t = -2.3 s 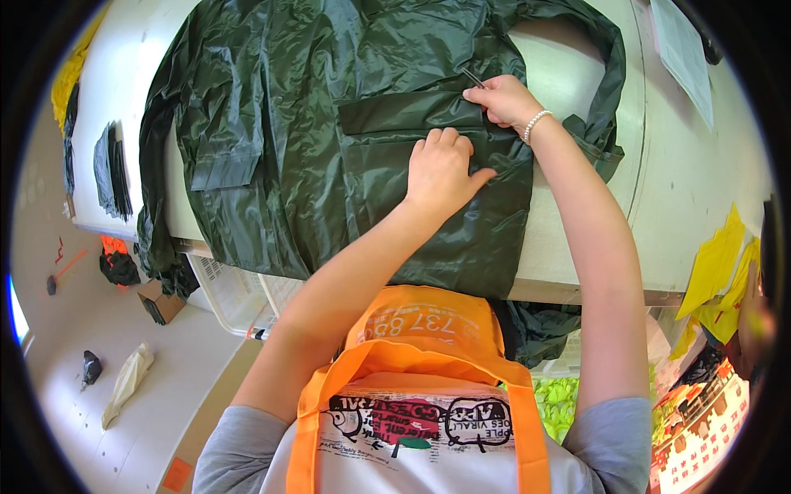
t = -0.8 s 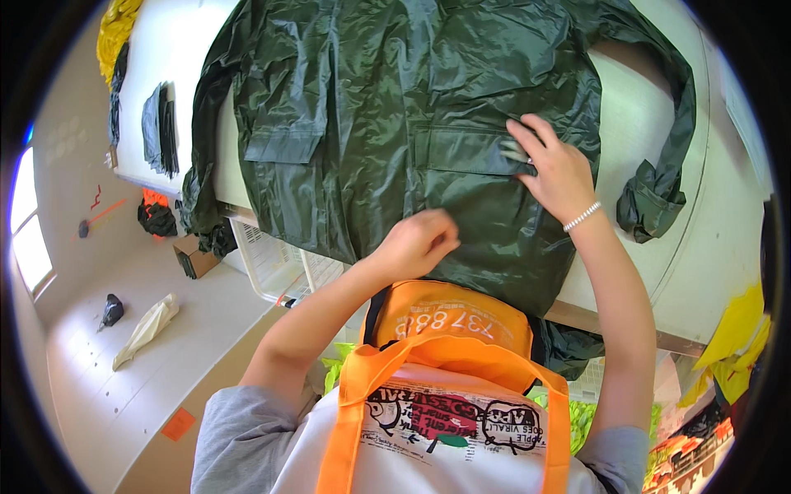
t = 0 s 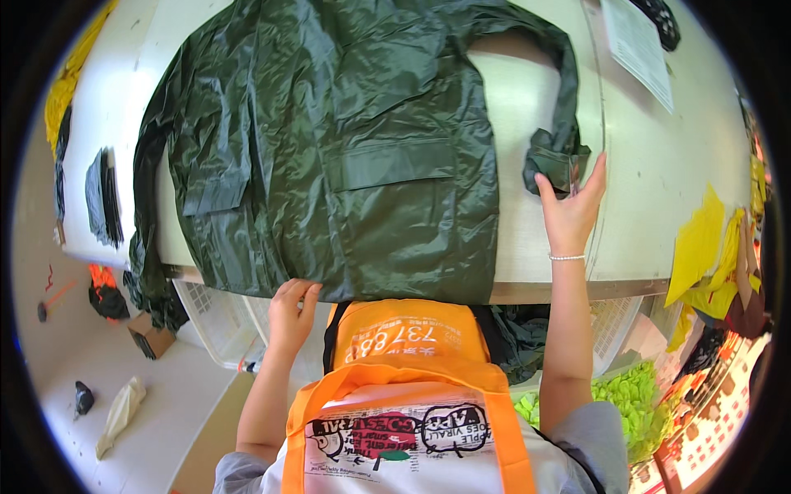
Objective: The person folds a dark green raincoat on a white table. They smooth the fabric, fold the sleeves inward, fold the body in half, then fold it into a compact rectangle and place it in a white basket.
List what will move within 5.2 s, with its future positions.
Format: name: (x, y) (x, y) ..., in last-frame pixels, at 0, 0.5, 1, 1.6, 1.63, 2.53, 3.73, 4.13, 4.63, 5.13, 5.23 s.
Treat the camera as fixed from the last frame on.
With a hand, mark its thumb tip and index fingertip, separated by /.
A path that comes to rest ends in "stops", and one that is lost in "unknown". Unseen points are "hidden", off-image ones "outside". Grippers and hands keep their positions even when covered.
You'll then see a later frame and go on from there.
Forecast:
dark green raincoat: (331, 130) (342, 116) (344, 125) (353, 125) (354, 122) (351, 113) (331, 122) (342, 121) (324, 128) (332, 120) (334, 123)
pink thread snips: (573, 183) (533, 229) (567, 222) (673, 208) (679, 206) (723, 169) (583, 160) (582, 207) (552, 250) (551, 205) (562, 208)
left hand: (318, 285)/(319, 285) (511, 184)/(499, 167) (502, 196)/(502, 185) (556, 222)/(571, 191) (563, 219)/(576, 188) (562, 173)/(575, 159) (536, 115)/(543, 114) (326, 303)/(321, 297) (481, 231)/(469, 139) (518, 154)/(488, 144) (537, 166)/(508, 154)
right hand: (538, 171)/(586, 150) (507, 220)/(546, 193) (542, 219)/(538, 221) (666, 189)/(646, 196) (672, 183)/(649, 191) (737, 135)/(732, 146) (568, 171)/(583, 152) (555, 192)/(571, 182) (521, 242)/(536, 233) (518, 228)/(533, 200) (534, 203)/(554, 195)

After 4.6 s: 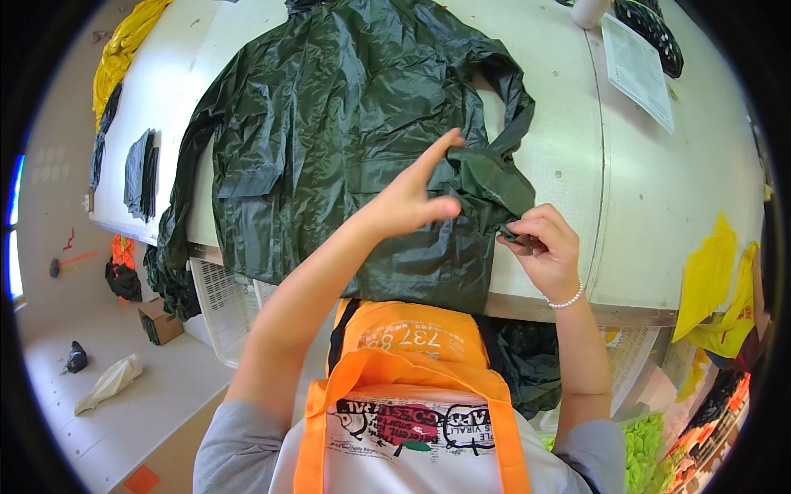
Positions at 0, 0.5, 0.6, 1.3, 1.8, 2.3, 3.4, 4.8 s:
dark green raincoat: (346, 133) (351, 131) (352, 134) (348, 133) (359, 131) (365, 133) (350, 148) (350, 148)
pink thread snips: (534, 245) (535, 207) (547, 211) (613, 242) (582, 284) (553, 267) hidden (351, 288)
left hand: (460, 215)/(460, 147) (496, 155)/(474, 150) (511, 162)/(488, 155) (460, 181)/(449, 183) (503, 229)/(518, 212) (510, 251)/(520, 245) (350, 270)/(336, 237) (318, 207)/(313, 177)
right hand: (506, 239)/(516, 226) (503, 227)/(519, 204) (521, 207)/(538, 199) (593, 219)/(602, 228) (571, 255)/(581, 271) (543, 272)/(554, 264) (499, 274)/(494, 274) (355, 285)/(351, 266)

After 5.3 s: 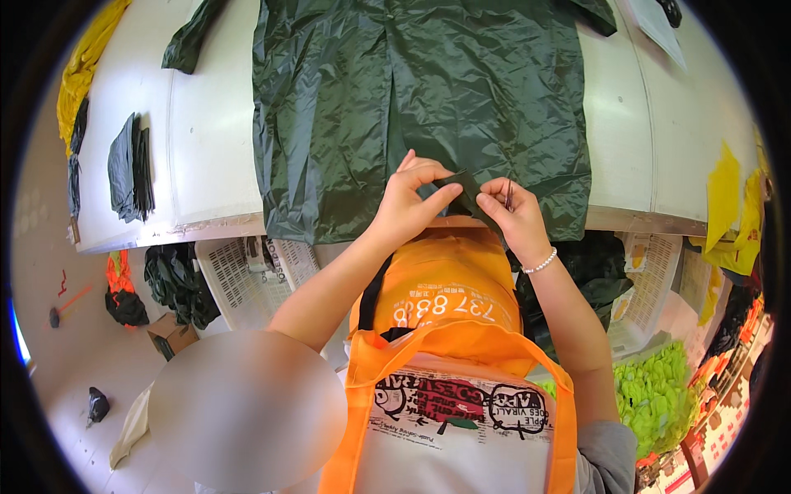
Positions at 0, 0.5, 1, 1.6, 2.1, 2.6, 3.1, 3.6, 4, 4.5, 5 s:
dark green raincoat: (414, 68) (425, 52) (420, 53) (422, 47) (420, 45) (422, 44) stops
pink thread snips: (508, 198) (532, 180) (564, 193) (579, 150) (562, 156) (555, 139) (577, 153) (581, 137) (595, 151) (600, 144) (579, 148)
left hand: (450, 194)/(451, 181) (501, 180)/(499, 176) (516, 138)/(508, 138) (517, 133)/(519, 143) (514, 115)/(516, 124) (524, 122)/(526, 127) (531, 120)/(531, 127) (538, 120)/(534, 128) (541, 121)/(536, 125) (547, 122)/(540, 125) (550, 128)/(544, 128)
right hand: (479, 198)/(483, 192) (524, 186)/(541, 178) (530, 188)/(537, 168) (549, 132)/(559, 131) (553, 161)/(568, 145) (548, 146)/(561, 134) (541, 144)/(559, 133) (553, 128)/(558, 129) (561, 136)/(571, 125) (580, 123)/(581, 124) (566, 150)/(580, 137)

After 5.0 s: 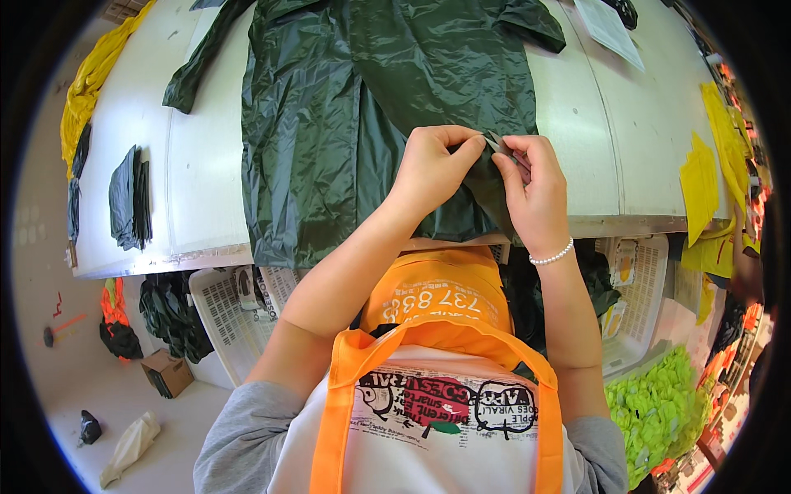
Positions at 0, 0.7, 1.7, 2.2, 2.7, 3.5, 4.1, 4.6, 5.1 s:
dark green raincoat: (386, 86) (393, 106) (430, 110) (440, 124) (444, 125) (442, 127) (439, 132) (397, 134) (377, 148)
pink thread snips: (509, 153) (619, 70) (579, 214) (561, 232) (567, 228) (573, 225) (553, 219) (502, 229) (383, 255)
left hand: (481, 141)/(479, 143) (374, 167)/(381, 165) (514, 225)/(515, 222) (523, 224)/(531, 213) (525, 218)/(535, 207) (528, 211)/(532, 204) (530, 213)/(535, 208) (354, 266)/(360, 273) (369, 261)/(377, 264)
right hand: (497, 157)/(509, 143) (588, 60)/(596, 70) (567, 207)/(558, 222) (539, 227)/(542, 239) (545, 224)/(547, 236) (558, 226)/(559, 226) (549, 227)/(554, 224) (499, 239)/(501, 224) (389, 262)/(390, 247)

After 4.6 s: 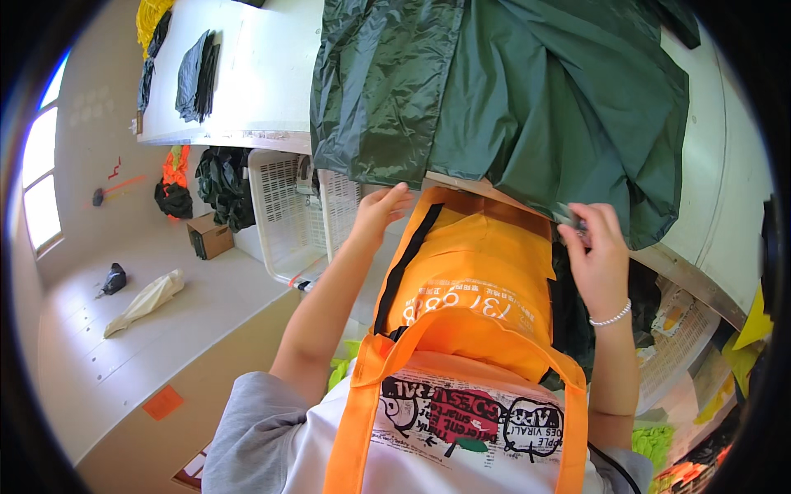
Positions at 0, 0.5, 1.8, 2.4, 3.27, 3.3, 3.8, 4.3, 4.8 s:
dark green raincoat: (494, 62) (460, 67) (430, 22) (447, 14) (484, 3) (484, 3) (441, 14) (405, 152) (497, 415)
pink thread snips: (572, 221) (427, 191) (345, 144) (613, 165) (756, 182) (756, 182) hidden hidden hidden
left hand: (403, 188)/(408, 197) (409, 191)/(418, 197) (330, 122)/(345, 124) (278, 90)/(288, 88) (469, 135)/(451, 87) (461, 144)/(445, 96) outside (83, 380)/(106, 374) (179, 374)/(161, 365)
right hand: (565, 228)/(575, 213) (430, 201)/(437, 183) (364, 147)/(382, 119) (617, 149)/(628, 133) (749, 177)/(757, 181) unknown

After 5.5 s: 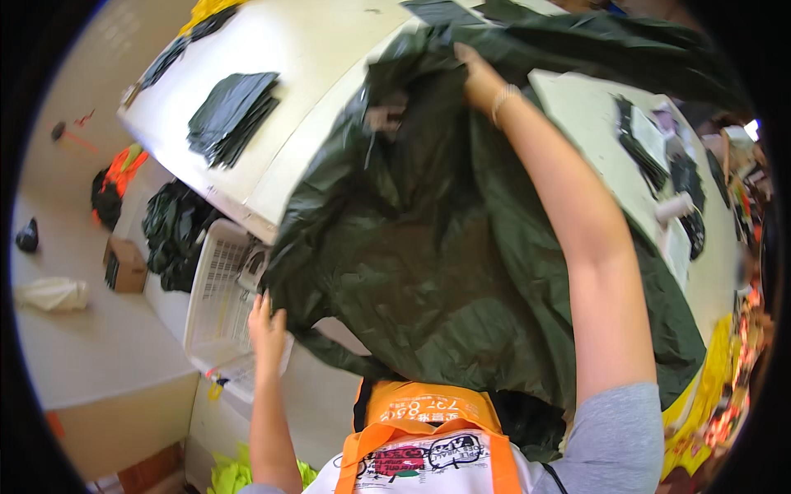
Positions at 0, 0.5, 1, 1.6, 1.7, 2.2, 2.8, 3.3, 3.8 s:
dark green raincoat: (457, 235) (432, 239) (435, 227) (441, 219) (436, 197) (460, 220) (460, 220) (460, 220) (567, 238)
left hand: (280, 312)/(262, 292) (315, 202)/(295, 173) (361, 115)/(341, 95) (410, 73)/(397, 76) (389, 45)/(382, 54) (358, 121)/(350, 97) (317, 168)/(306, 150) (510, 203)/(509, 172) (552, 165)/(544, 138)

